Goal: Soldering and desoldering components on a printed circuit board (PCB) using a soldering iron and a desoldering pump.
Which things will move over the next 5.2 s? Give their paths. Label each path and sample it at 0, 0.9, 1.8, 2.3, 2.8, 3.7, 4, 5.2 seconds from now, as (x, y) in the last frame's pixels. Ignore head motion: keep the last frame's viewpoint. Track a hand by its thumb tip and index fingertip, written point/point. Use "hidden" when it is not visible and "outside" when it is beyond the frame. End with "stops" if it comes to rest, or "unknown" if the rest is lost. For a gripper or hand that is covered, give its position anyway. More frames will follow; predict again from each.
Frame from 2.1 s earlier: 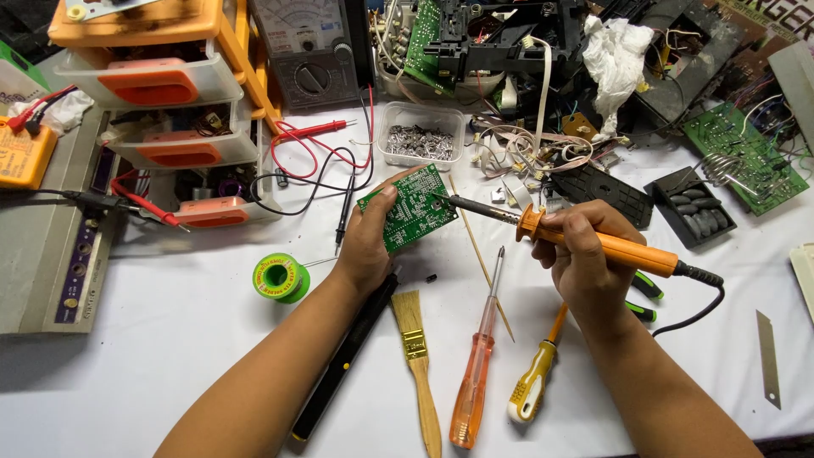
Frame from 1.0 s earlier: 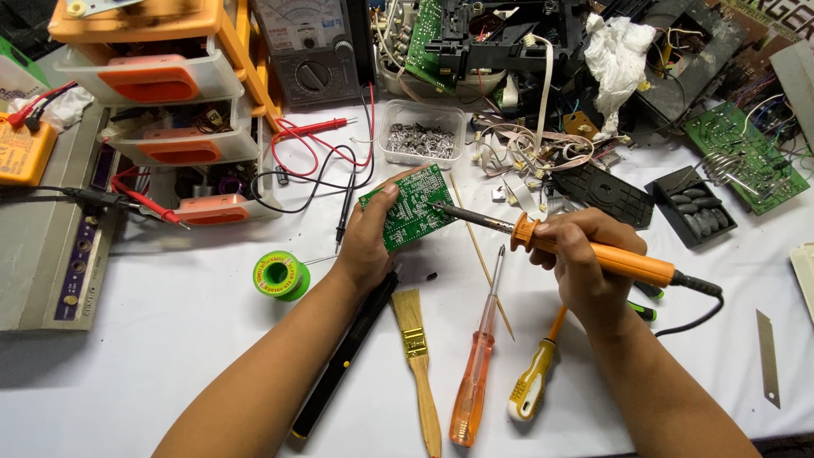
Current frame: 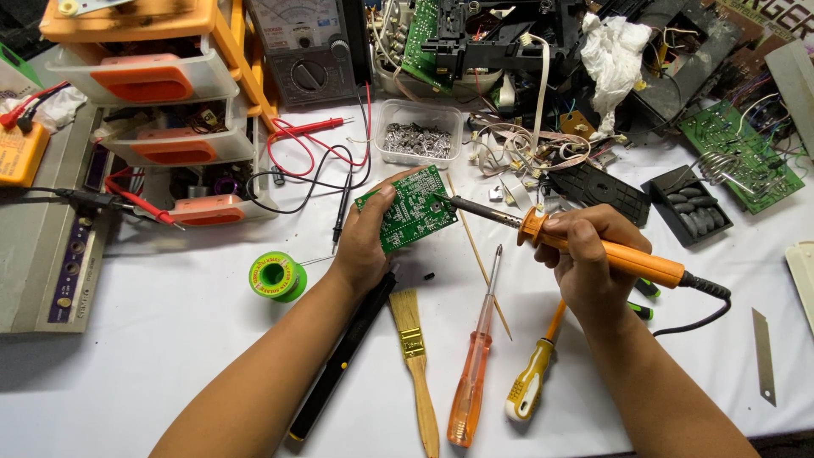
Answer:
small green circuit board: (408, 210) (408, 210) (409, 207) (408, 205) (406, 202) (407, 201) (418, 201) (484, 241)
orange soldering iron: (567, 238) (559, 245) (580, 240) (583, 238) (703, 218) outside outside outside
left hand: (392, 193)/(423, 171) (393, 192)/(423, 168) (394, 190)/(423, 164) (397, 191)/(423, 165) (390, 185)/(413, 161) (385, 188)/(407, 165) (418, 213)/(419, 166) (473, 258)/(499, 258)
right hand: (583, 224)/(555, 235) (573, 236)/(546, 241) (594, 229)/(565, 234) (592, 231)/(568, 234) (699, 187)/(711, 210) outside outside (505, 235)/(497, 229)

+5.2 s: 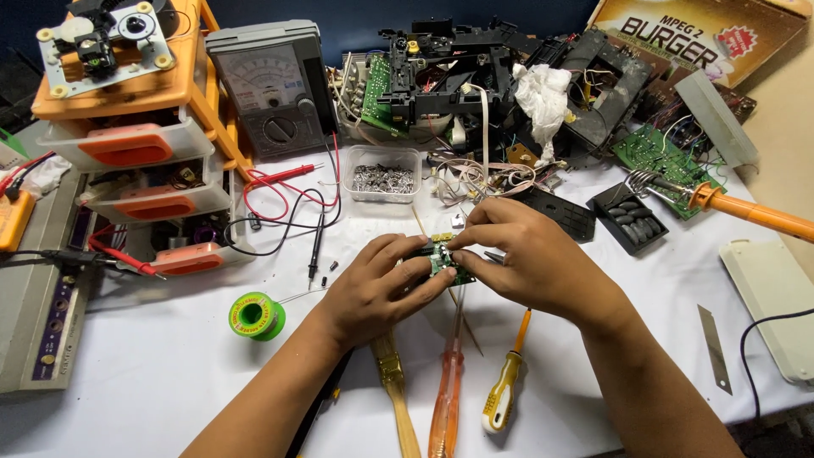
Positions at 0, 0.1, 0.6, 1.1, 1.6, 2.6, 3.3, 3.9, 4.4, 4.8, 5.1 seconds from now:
small green circuit board: (439, 261) (440, 260) (444, 268) (443, 271) (442, 273) (413, 241) (413, 251) (413, 269) (413, 273) (410, 268) (409, 264)
left hand: (432, 277)/(453, 275) (440, 275)/(452, 274) (437, 278)/(456, 279) (436, 283)/(455, 280) (438, 286)/(455, 287) (408, 244)/(402, 217) (405, 246)/(409, 220) (396, 243)/(412, 235) (410, 255)/(410, 243) (409, 253)/(406, 240) (403, 248)/(406, 236)
right hand: (456, 254)/(449, 249) (459, 254)/(455, 252) (461, 258)/(455, 259) (459, 263)/(465, 266) (465, 251)/(464, 261) (451, 238)/(444, 222) (450, 233)/(443, 222) (447, 238)/(437, 231) (448, 240)/(437, 234) (443, 240)/(432, 234) (442, 236)/(431, 231)

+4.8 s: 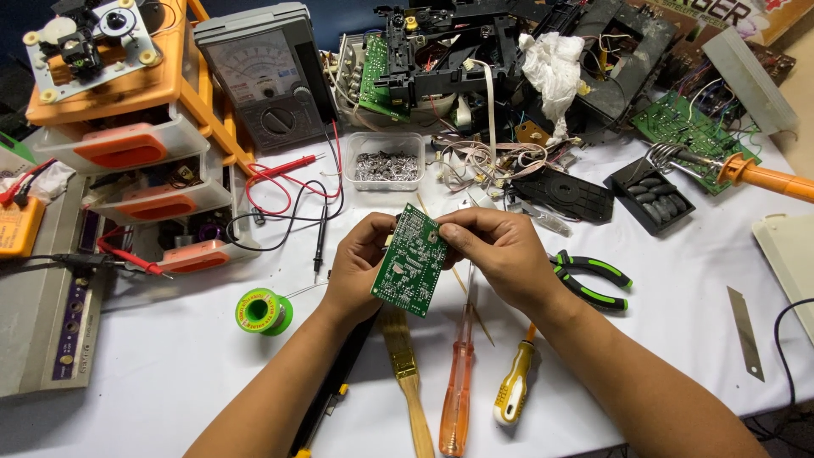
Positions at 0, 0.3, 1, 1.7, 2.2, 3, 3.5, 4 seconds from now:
small green circuit board: (411, 260) (410, 256) (355, 229) (368, 241) (369, 244) (367, 245) (374, 249) (375, 250)
orange soldering iron: (758, 176) (758, 176) (758, 176) (759, 179) (804, 181) (595, 234) (547, 253) (539, 254)
left hand: (410, 244)/(406, 231) (405, 239)/(407, 226) (380, 220)/(379, 210) (379, 232)/(365, 227) (379, 239)/(372, 230) (384, 249)/(381, 226) (389, 259)/(388, 227) (388, 256)/(388, 230)
right hand: (445, 230)/(433, 224) (443, 225)/(432, 220) (503, 200)/(488, 184) (798, 187)/(800, 172) outside/(813, 201) (592, 228)/(612, 217) (543, 254)/(559, 242) (534, 255)/(550, 242)

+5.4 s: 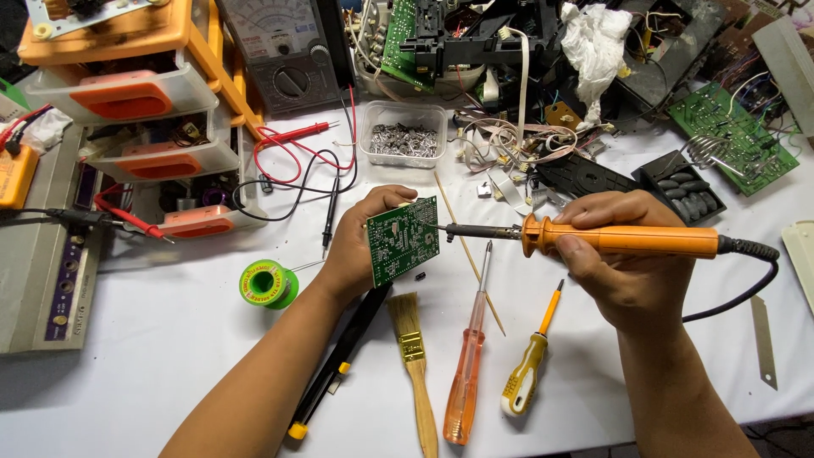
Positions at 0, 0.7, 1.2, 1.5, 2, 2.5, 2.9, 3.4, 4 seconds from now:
small green circuit board: (403, 239) (410, 244) (409, 244) (409, 245) (446, 251) (449, 246) (451, 245) (446, 242) (399, 204)
orange soldering iron: (580, 238) (578, 247) (577, 253) (577, 253) (641, 204) (633, 200) (629, 197) (626, 201) (640, 198)
left hand: (424, 244)/(412, 218) (428, 245)/(417, 221) (427, 245)/(417, 223) (426, 245)/(417, 222) (427, 232)/(430, 230) (432, 237)/(433, 232) (444, 246)/(445, 237) (444, 242)/(441, 237) (382, 195)/(384, 181)
right hand: (562, 239)/(584, 226) (559, 251)/(579, 238) (556, 257)/(575, 249) (558, 256)/(576, 246) (640, 209)/(658, 195) (635, 207)/(655, 193) (639, 216)/(654, 194) (642, 215)/(653, 194) (667, 207)/(670, 191)

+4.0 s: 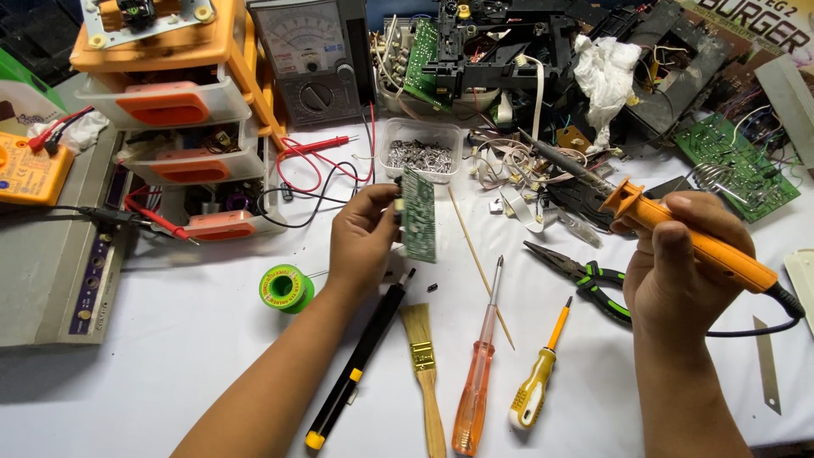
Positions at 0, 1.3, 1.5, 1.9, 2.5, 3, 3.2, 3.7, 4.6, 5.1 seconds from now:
small green circuit board: (416, 215) (401, 210) (401, 212) (401, 209) (422, 211) (424, 206) (424, 205) (425, 204) (427, 212) (441, 229)
orange soldering iron: (650, 218) (662, 208) (656, 209) (655, 210) outside outside outside outside outside outside
left hand: (400, 206)/(403, 193) (373, 184)/(401, 182) (374, 187)/(403, 183) (375, 188)/(401, 181) (420, 221)/(415, 194) (426, 229)/(411, 189) (427, 229)/(412, 189) (431, 231)/(421, 206) (452, 236)/(434, 209) (461, 261)/(451, 231)
right hand: (676, 227)/(679, 213) (682, 216)/(686, 205) (677, 216)/(681, 206) (678, 216)/(680, 204) outside outside outside outside (768, 305)/(793, 297) (520, 257)/(518, 229)

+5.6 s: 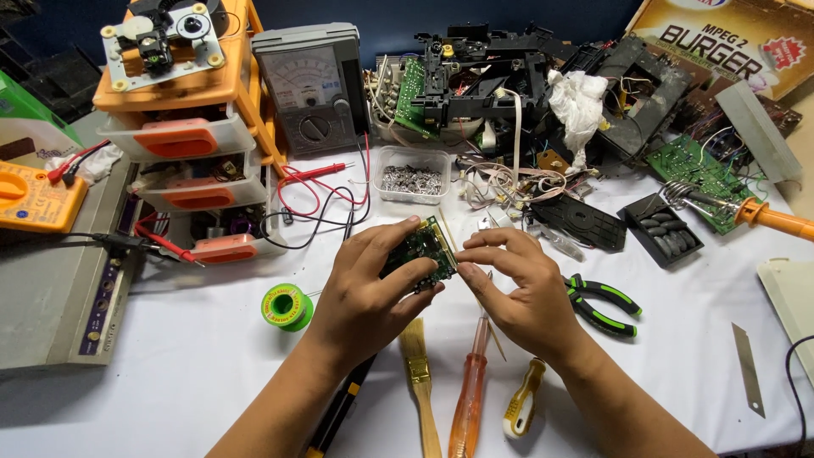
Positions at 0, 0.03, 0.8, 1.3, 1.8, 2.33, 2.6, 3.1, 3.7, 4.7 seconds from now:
small green circuit board: (420, 252) (420, 252) (417, 272) (415, 277) (417, 277) (429, 285) (427, 286) (425, 287) (420, 281) (420, 276)
left hand: (441, 282)/(430, 264) (441, 283)/(429, 264) (433, 297)/(430, 245) (432, 299)/(424, 244) (437, 301)/(431, 265) (442, 311)/(448, 288) (441, 309)/(442, 287) (439, 309)/(439, 289) (432, 309)/(425, 266) (433, 304)/(414, 273)
right hand: (464, 267)/(457, 258) (463, 267)/(456, 258) (447, 286)/(438, 284) (448, 286)/(440, 292) (448, 289)/(450, 267) (453, 304)/(452, 275) (455, 300)/(449, 280) (457, 299)/(448, 284) (451, 304)/(442, 275) (450, 304)/(453, 245)

